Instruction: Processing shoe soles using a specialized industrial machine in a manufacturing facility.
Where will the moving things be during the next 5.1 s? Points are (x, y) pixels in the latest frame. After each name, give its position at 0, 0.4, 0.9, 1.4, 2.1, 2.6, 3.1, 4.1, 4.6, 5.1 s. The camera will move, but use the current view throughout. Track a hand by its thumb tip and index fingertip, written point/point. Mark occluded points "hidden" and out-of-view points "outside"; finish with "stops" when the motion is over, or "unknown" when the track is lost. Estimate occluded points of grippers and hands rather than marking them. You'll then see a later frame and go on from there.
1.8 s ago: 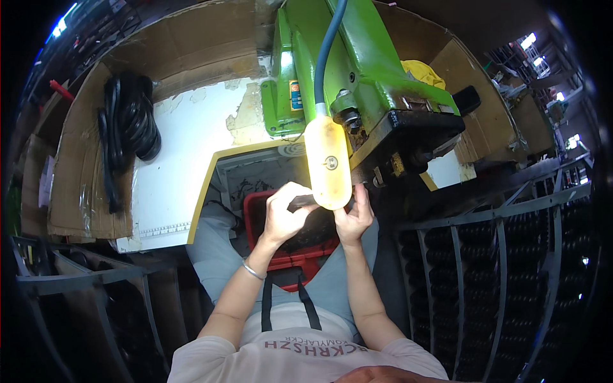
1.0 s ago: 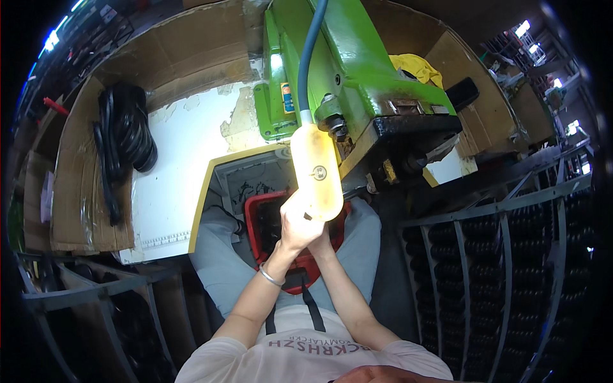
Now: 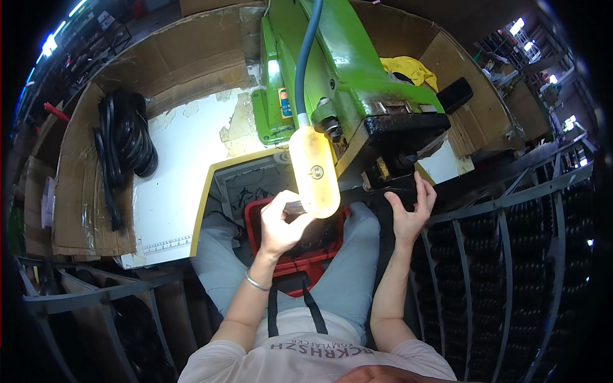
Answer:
black shoe sole: (359, 198) (299, 209) (288, 209) (330, 202) (347, 201) (303, 227) (332, 233) (375, 203) (431, 108) hidden
black shoe sole: (105, 182) (105, 182) (105, 182) (105, 182) (105, 182) (105, 182) (105, 182) (105, 182) (105, 182) (99, 201)
left hand: (315, 213)/(304, 201) (254, 224)/(239, 219) (257, 228)/(249, 217) (323, 216)/(312, 202) (296, 226)/(285, 204) (311, 261)/(297, 235) (309, 235)/(312, 235) (337, 227)/(340, 226) (163, 214)/(158, 206) (114, 231)/(93, 221)
right hand: (386, 193)/(416, 174) (350, 205)/(380, 181) (320, 210)/(341, 192) (327, 208)/(331, 191) (380, 200)/(398, 192) (339, 212)/(330, 201) (341, 240)/(343, 206) (383, 223)/(387, 192) (447, 127)/(452, 109) (440, 133)/(442, 132)

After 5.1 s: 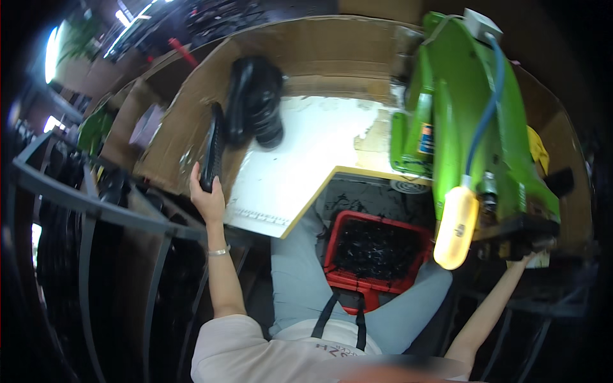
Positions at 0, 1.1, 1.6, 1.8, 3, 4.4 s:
black shoe sole: (213, 148) (435, 246) (393, 234) (406, 240) (438, 257) (466, 255)
left hand: (215, 180)/(199, 162) (384, 252)/(383, 232) (359, 237)/(361, 221) (402, 247)/(404, 234) (419, 251)/(417, 234) (425, 247)/(419, 237)
right hand: (536, 221)/(538, 220) (462, 251)/(496, 236) (410, 244)/(449, 240) (411, 244)/(447, 243) (445, 263)/(462, 258) (480, 267)/(509, 263)

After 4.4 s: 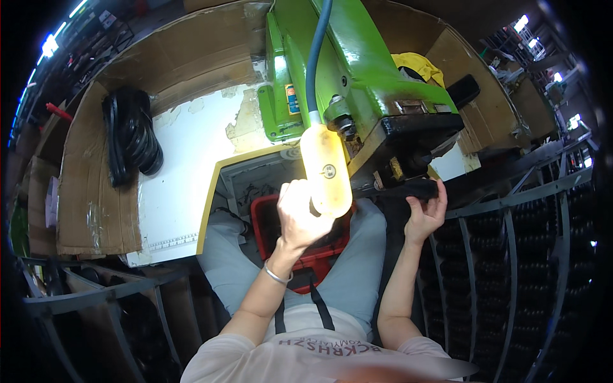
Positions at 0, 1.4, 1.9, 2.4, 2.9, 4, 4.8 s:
black shoe sole: (381, 191) (337, 215) (343, 199) (343, 201) (334, 199) (317, 228) (351, 220)
left hand: (333, 202)/(320, 195) (296, 210)/(296, 208) (309, 213)/(300, 204) (309, 211)/(301, 202) (332, 213)/(313, 197) (317, 237)/(308, 221) (325, 240)/(317, 216)
right hand: (405, 196)/(436, 180) (352, 219)/(382, 194) (350, 205)/(376, 179) (332, 204)/(353, 186) (343, 204)/(349, 188) (323, 242)/(332, 206) (393, 233)/(392, 201)

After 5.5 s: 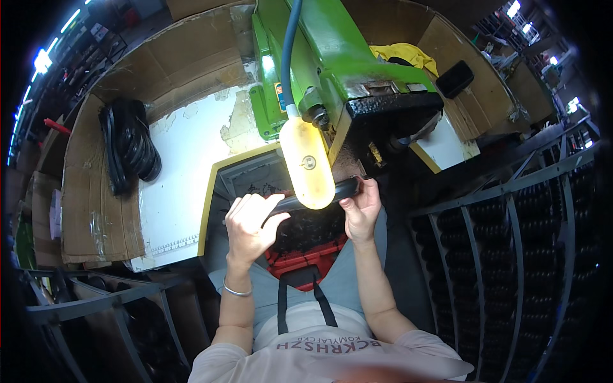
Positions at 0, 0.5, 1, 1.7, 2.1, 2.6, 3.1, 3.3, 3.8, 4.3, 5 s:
black shoe sole: (302, 201) (375, 241) (421, 109) hidden hidden hidden hidden hidden hidden hidden hidden
black shoe sole: hidden (127, 151) (151, 143) (181, 122) (185, 120) (171, 125) (176, 128) (176, 137) (186, 131) (182, 117) (173, 124)
left hand: (283, 215)/(278, 199) (181, 185)/(166, 174) (144, 161)/(129, 156) (194, 156)/(192, 149) (201, 160)/(193, 146) (198, 159)/(191, 149) (203, 158)/(195, 149) (203, 159)/(196, 150) (213, 157)/(206, 151) (206, 154)/(198, 141) (193, 156)/(182, 146)
right hand: (336, 200)/(356, 171) (423, 253)/(431, 227) (421, 161)/(445, 155) (326, 162)/(327, 130) (339, 195)/(322, 198) (282, 241)/(281, 229) (267, 234)/(263, 227) (259, 238)/(255, 233) (259, 239)/(254, 235) (248, 216)/(243, 212) (267, 229)/(264, 219)

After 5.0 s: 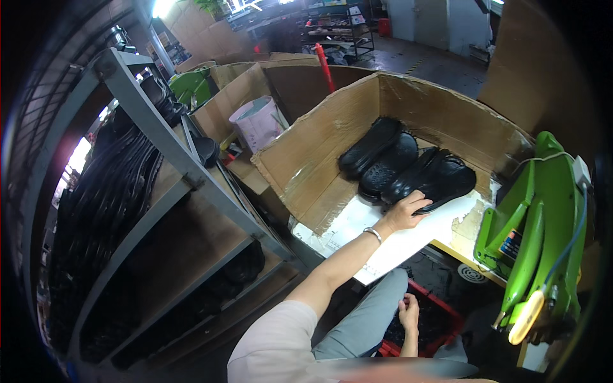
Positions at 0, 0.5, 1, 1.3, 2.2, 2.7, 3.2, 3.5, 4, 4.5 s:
black shoe sole: (445, 186) (427, 278) (487, 332) (484, 325) (477, 324) (466, 322) (489, 334) (465, 326) (490, 335) (491, 334)
left hand: (429, 216)/(430, 203) (391, 290)/(387, 274) (462, 333)/(471, 318) (457, 323)/(465, 307) (456, 319)/(462, 308) (463, 328)/(466, 315) (464, 324)/(469, 307) (431, 305)/(427, 288) (450, 321)/(453, 307) (458, 320)/(454, 306)
right hand: (399, 304)/(405, 296) (424, 330)/(428, 323) (505, 347)/(523, 340) (502, 336)/(521, 329) (467, 324)/(492, 323) (472, 334)/(477, 328) (505, 345)/(523, 343) (488, 342)/(511, 336) (497, 349)/(520, 346) (501, 345)/(523, 338)

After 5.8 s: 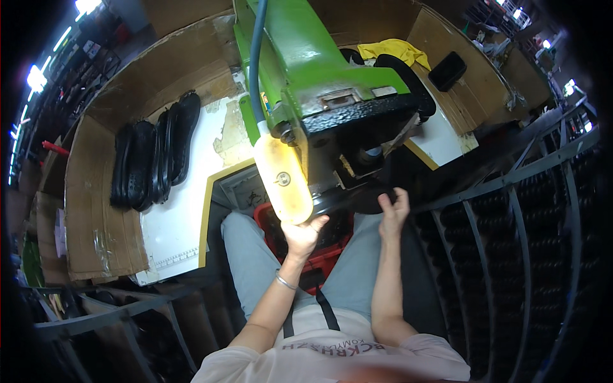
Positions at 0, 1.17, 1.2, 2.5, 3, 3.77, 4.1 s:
black shoe sole: (345, 199) (326, 233) (327, 232) (324, 217) (426, 78) (388, 58) (388, 58)
black shoe sole: (160, 156) (160, 156) (160, 156) (160, 156) (163, 150) (186, 231) (304, 228)
left hand: (326, 218)/(305, 198) (290, 213)/(298, 216) (281, 212)/(289, 215) (297, 224)/(289, 211) (164, 199)/(145, 168) (170, 284)/(168, 261) (249, 240)/(269, 228)
right hand: (378, 195)/(389, 188) (366, 231)/(355, 206) (372, 228)/(360, 203) (348, 232)/(360, 202) (459, 111)/(461, 100) (341, 215)/(341, 194) (358, 214)/(372, 177)

